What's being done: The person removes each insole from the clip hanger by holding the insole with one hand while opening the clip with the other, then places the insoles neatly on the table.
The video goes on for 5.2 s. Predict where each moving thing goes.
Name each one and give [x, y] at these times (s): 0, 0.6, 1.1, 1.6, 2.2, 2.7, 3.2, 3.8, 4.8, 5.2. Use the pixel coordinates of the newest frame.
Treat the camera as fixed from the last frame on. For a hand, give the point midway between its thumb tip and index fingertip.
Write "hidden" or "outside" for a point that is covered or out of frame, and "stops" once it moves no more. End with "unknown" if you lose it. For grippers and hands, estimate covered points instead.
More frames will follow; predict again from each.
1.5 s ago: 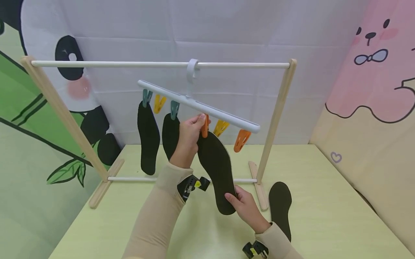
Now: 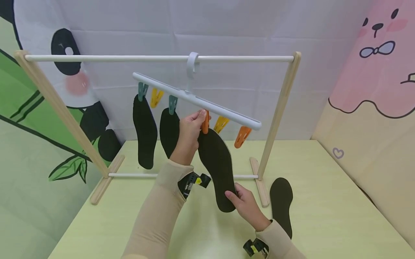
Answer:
black insole: [219, 168] [218, 171] [217, 171] [218, 172] [221, 174] [224, 176] [226, 176] [232, 178] [238, 177] [243, 177]
right hand: [219, 189] [219, 193] [219, 193] [219, 194] [222, 194] [224, 195] [227, 195] [229, 197] [235, 197] [239, 197]

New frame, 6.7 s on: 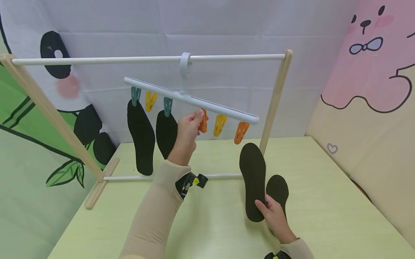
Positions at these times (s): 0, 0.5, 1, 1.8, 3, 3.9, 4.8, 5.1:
black insole: [254, 181] [260, 182] [260, 184] [262, 188] [271, 193] [275, 193] [280, 194] [282, 196]
right hand: [248, 200] [254, 200] [255, 202] [257, 205] [267, 209] [273, 209] [278, 209] [280, 211]

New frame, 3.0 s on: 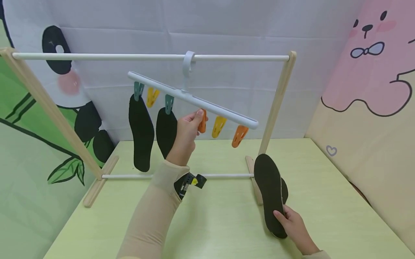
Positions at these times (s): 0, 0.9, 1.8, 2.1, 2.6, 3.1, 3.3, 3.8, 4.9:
black insole: [270, 194] [275, 194] [280, 195] [282, 197] [285, 197] [288, 199] [288, 199] [290, 201] [292, 202]
right hand: [267, 210] [272, 210] [277, 210] [280, 212] [282, 212] [284, 212] [284, 212] [287, 213] [288, 215]

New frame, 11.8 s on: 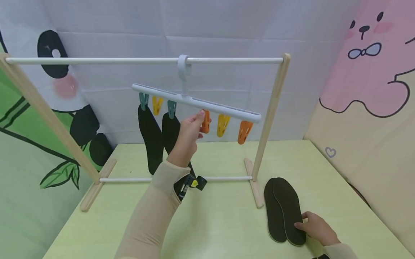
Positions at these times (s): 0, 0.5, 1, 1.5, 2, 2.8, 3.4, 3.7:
white clip hanger with colored pegs: [187, 101] [192, 100] [199, 100] stops
left hand: [201, 115] [203, 113] [194, 113] [184, 105] [182, 106] [180, 109] stops
right hand: [291, 221] [291, 218] [288, 217] [283, 211] [278, 210] [261, 210] [246, 201] [235, 194]

